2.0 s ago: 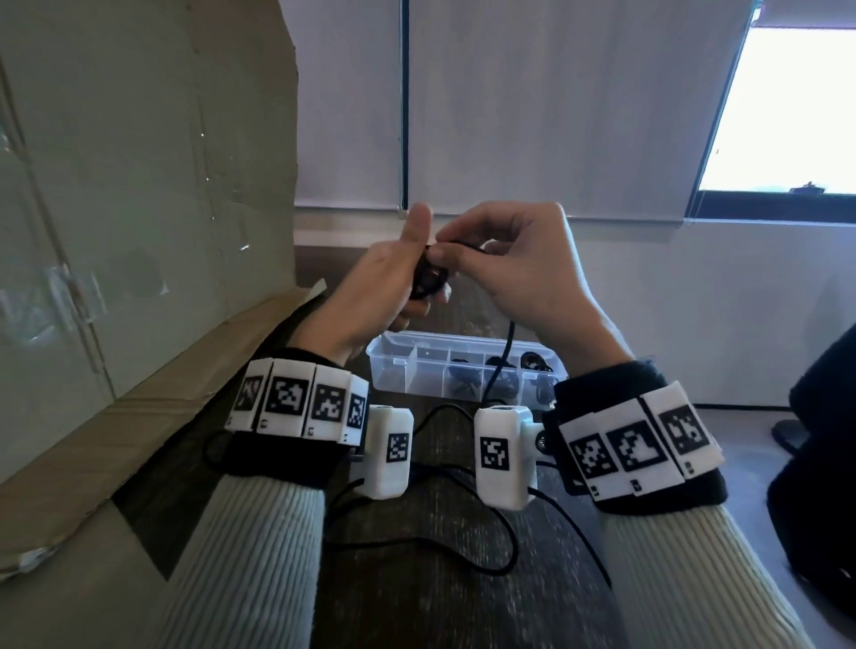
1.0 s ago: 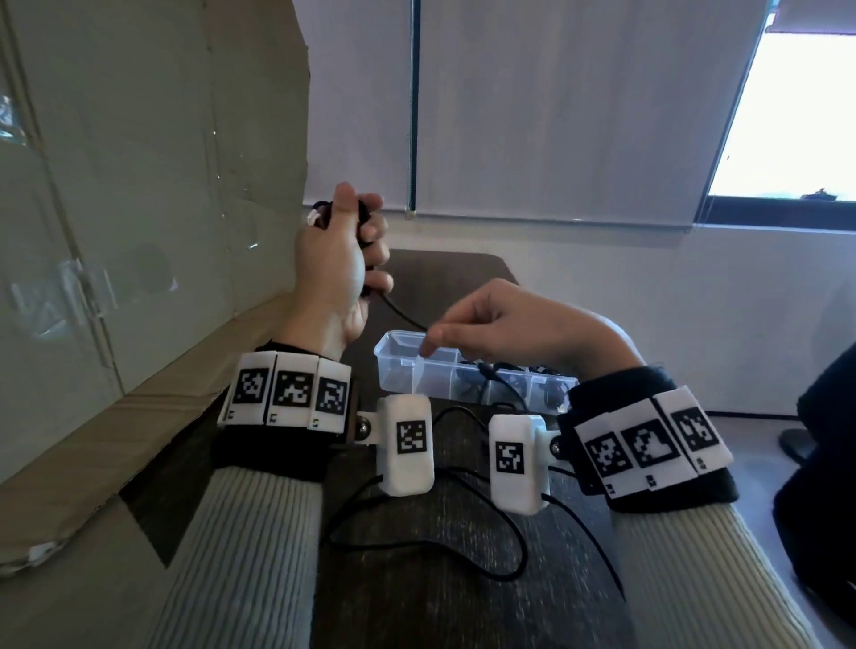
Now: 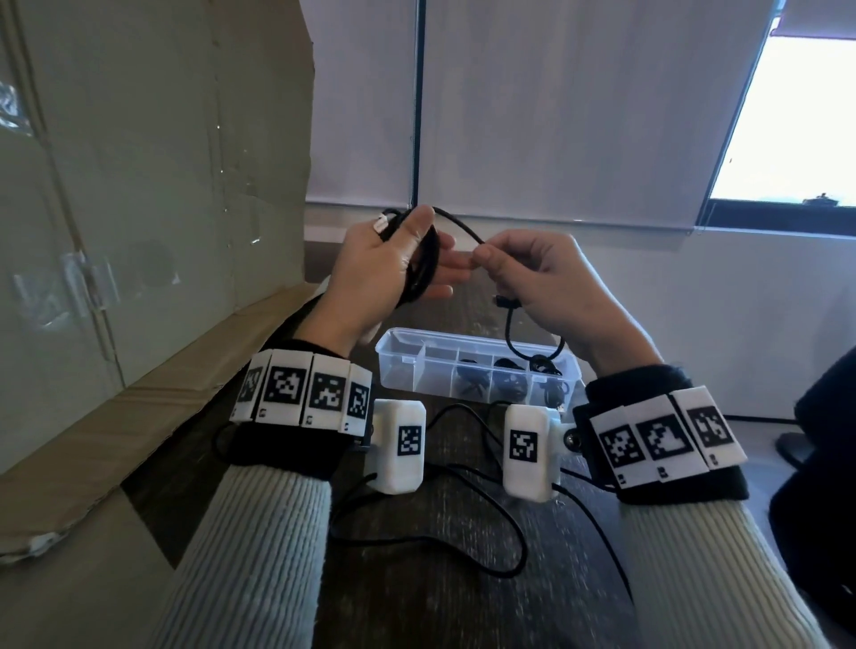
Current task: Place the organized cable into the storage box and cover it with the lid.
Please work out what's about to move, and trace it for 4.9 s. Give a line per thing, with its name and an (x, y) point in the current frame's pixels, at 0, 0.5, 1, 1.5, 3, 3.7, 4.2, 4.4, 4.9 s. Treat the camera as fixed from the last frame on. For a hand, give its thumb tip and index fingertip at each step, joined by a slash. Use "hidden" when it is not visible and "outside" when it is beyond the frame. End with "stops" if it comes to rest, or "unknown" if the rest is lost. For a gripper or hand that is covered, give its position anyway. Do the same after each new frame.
black USB cable: (420, 262) (363, 223) (420, 275) (446, 295) (463, 278) (459, 293) (448, 243) (412, 250) (477, 274)
left hand: (431, 209)/(452, 248) (326, 152)/(373, 173) (417, 219)/(431, 296) (437, 218)/(464, 308) (507, 297)/(480, 318) (430, 232)/(423, 288) (396, 179)/(419, 248) (366, 188)/(382, 260) (432, 215)/(419, 288)
right hand: (477, 251)/(467, 266) (452, 329)/(437, 346) (447, 272)/(443, 288) (451, 270)/(451, 267) (469, 258)/(463, 249) (483, 267)/(495, 293) (436, 260)/(430, 307) (410, 293)/(427, 335) (407, 299)/(411, 307)

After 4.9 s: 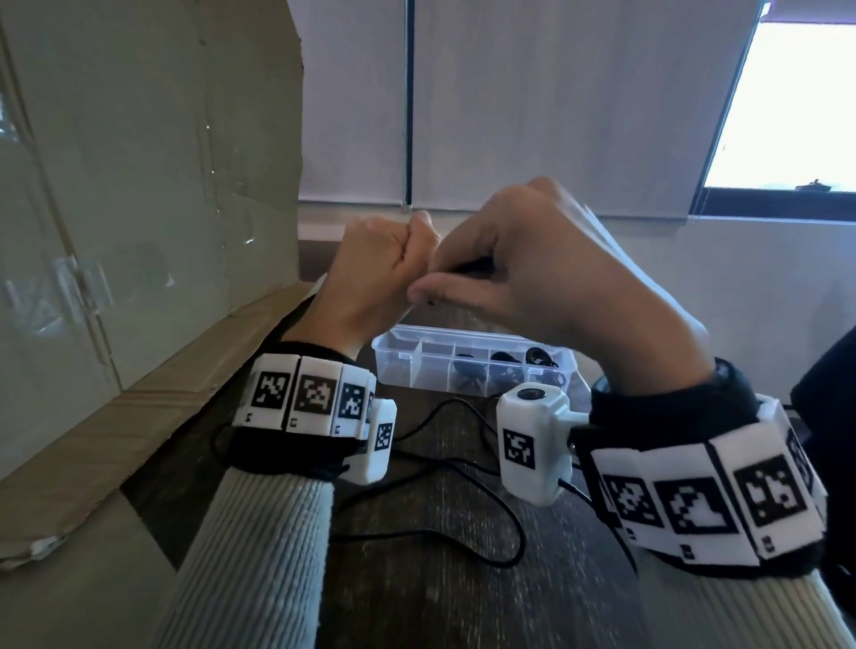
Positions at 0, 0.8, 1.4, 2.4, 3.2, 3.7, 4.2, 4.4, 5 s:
black USB cable: (468, 268) (452, 216) (285, 170) (443, 232) (403, 217) (442, 219) (424, 251) (430, 245) (432, 271)
left hand: (423, 211)/(411, 284) (436, 194)/(438, 256) (309, 176)/(291, 209) (428, 205)/(432, 259) (408, 229)/(391, 243) (461, 178)/(440, 232) (431, 210)/(433, 255) (433, 205)/(448, 246) (447, 249)/(451, 255)
right hand: (398, 295)/(402, 303) (480, 189)/(480, 200) (428, 220)/(450, 217) (473, 227)/(469, 188) (427, 246)/(412, 225) (470, 218)/(467, 238) (441, 261)/(420, 270) (442, 242)/(431, 266) (448, 264)/(442, 288)

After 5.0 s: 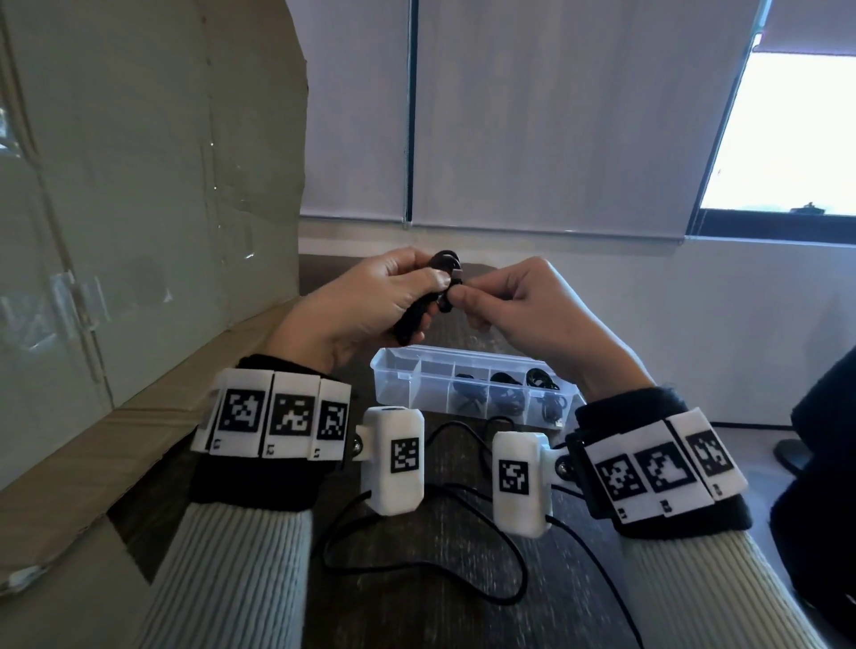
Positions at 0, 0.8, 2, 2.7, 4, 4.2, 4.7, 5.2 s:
black USB cable: (433, 294) (440, 314) (468, 277) (457, 297) (428, 388) stops
long black USB cable: (467, 508) (467, 508) (467, 508) (467, 508) (467, 508) (467, 508) (442, 500) (457, 327)
left hand: (449, 273)/(453, 278) (444, 279)/(452, 293) (467, 263)/(478, 241) (436, 277)/(449, 250) (260, 333)/(270, 332) (255, 324)/(267, 324) (293, 283)/(306, 291) (413, 297)/(419, 309)
right hand: (450, 288)/(444, 312) (447, 307)/(447, 329) (466, 283)/(456, 272) (458, 277)/(460, 281) (408, 360)/(425, 357) (408, 509)/(390, 454) (425, 492)/(410, 490) (477, 285)/(457, 278)

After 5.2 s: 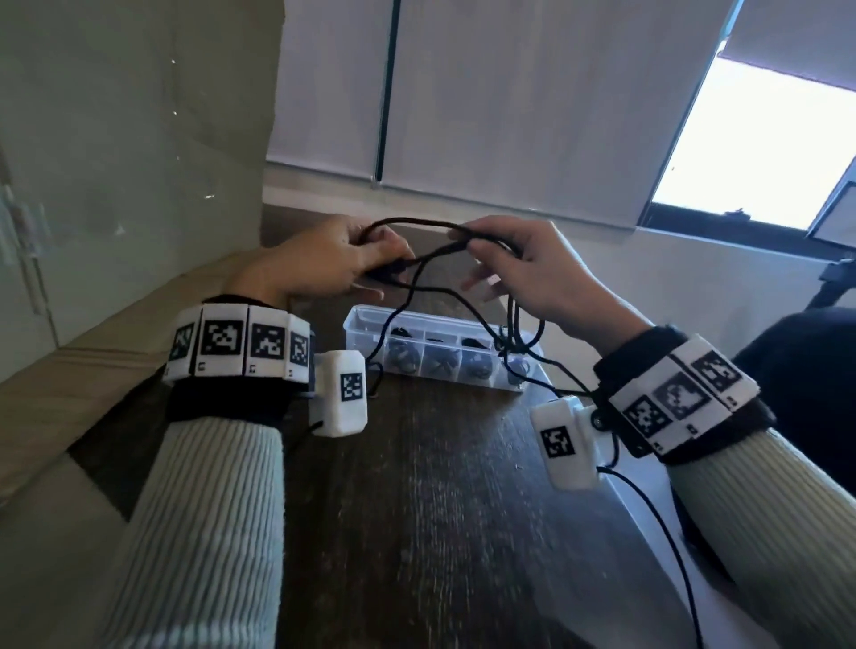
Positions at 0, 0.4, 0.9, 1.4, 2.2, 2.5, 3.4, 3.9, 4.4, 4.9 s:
long black USB cable: (435, 288) (432, 290) (410, 327) (467, 363) (429, 321) (452, 329) (513, 340) (461, 273) (427, 276) (445, 233)
left hand: (407, 250)/(412, 262) (284, 174)/(299, 190) (327, 218)/(326, 215) (427, 223)/(436, 207) (336, 113)/(340, 135) (376, 108)/(391, 127) (489, 225)/(480, 271) (342, 120)/(381, 146) (409, 152)/(430, 167) (474, 193)/(462, 251)
right hand: (469, 244)/(450, 236) (508, 212)/(505, 216) (491, 202)/(481, 202) (455, 232)/(446, 243) (455, 263)/(440, 267) (452, 257)/(427, 251) (484, 204)/(490, 203) (462, 246)/(452, 237) (445, 278)/(434, 290) (496, 202)/(494, 209)

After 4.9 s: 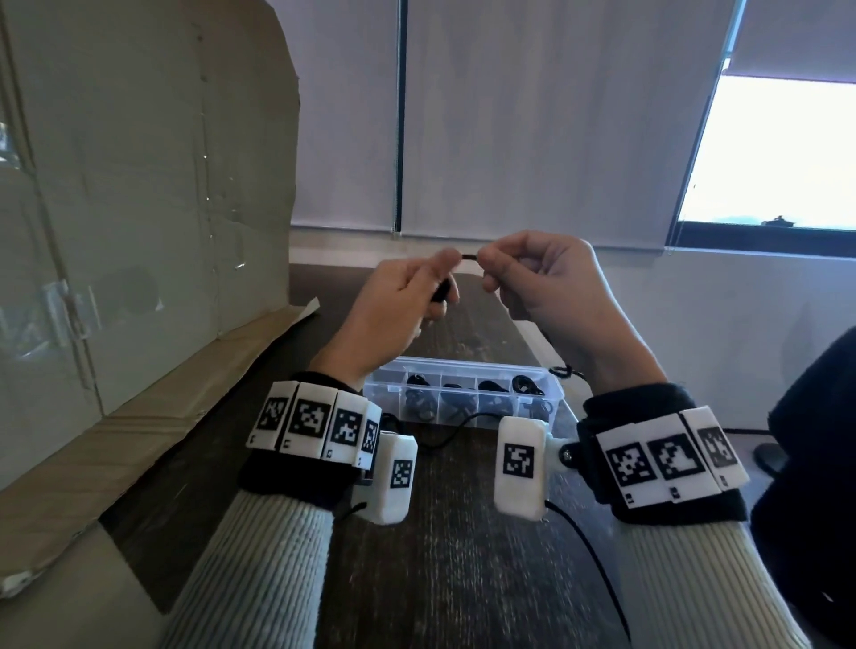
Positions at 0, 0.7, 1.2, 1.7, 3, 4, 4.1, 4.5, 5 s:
long black USB cable: (447, 281) (381, 270) (363, 293) (421, 297) (398, 345) (436, 283) (435, 279) (391, 291) (381, 351)
left hand: (456, 247)/(454, 302) (344, 198)/(382, 226) (295, 191)/(340, 217) (409, 221)/(434, 319) (376, 219)/(398, 233) (428, 237)/(453, 258) (416, 232)/(446, 258) (354, 226)/(387, 243) (380, 235)/(399, 283)
right hand: (482, 252)/(481, 259) (416, 322)/(412, 334) (418, 358)/(391, 348) (443, 287)/(429, 305) (428, 359)/(414, 376) (449, 276)/(442, 298) (445, 280)/(437, 297) (409, 302)/(411, 334) (388, 351)/(389, 386)

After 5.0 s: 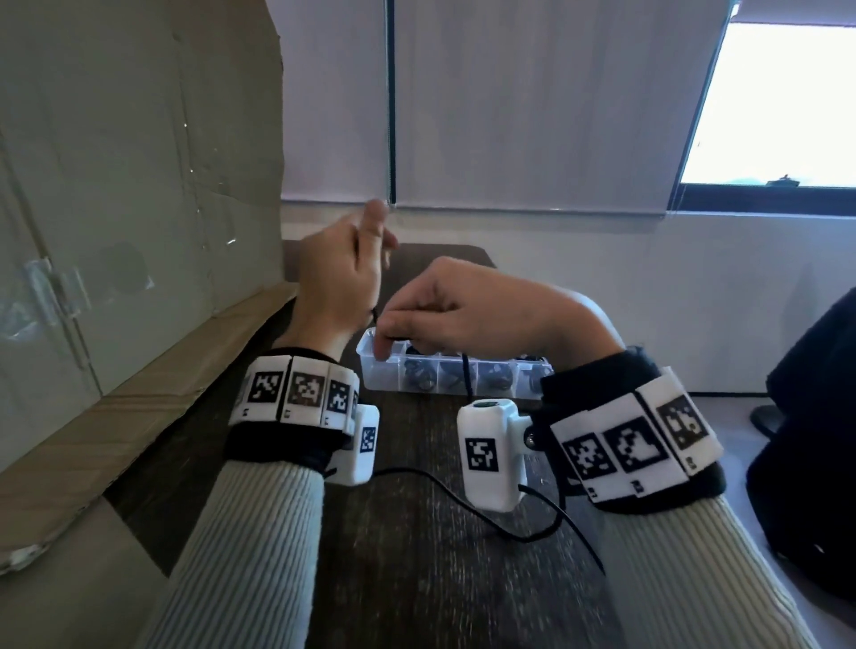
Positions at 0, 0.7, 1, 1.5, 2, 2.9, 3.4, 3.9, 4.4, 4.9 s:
long black USB cable: (374, 318) (447, 271) (442, 259) (450, 259) (375, 252) (442, 274) (428, 247) (345, 218) (422, 282) (405, 253)
left hand: (368, 197)/(392, 249) (492, 294)/(420, 186) (460, 274)/(373, 146) (473, 286)/(472, 301) (405, 220)/(430, 236) (472, 239)/(457, 303) (472, 226)/(469, 264) (319, 150)/(343, 186) (448, 208)/(452, 293) (424, 204)/(436, 237)
right hand: (381, 317)/(383, 353) (461, 229)/(446, 241) (441, 271)/(418, 239) (449, 260)/(440, 232) (458, 245)/(451, 232) (474, 255)/(459, 281) (494, 215)/(502, 227) (414, 281)/(425, 318) (459, 235)/(440, 244) (458, 238)/(461, 257)

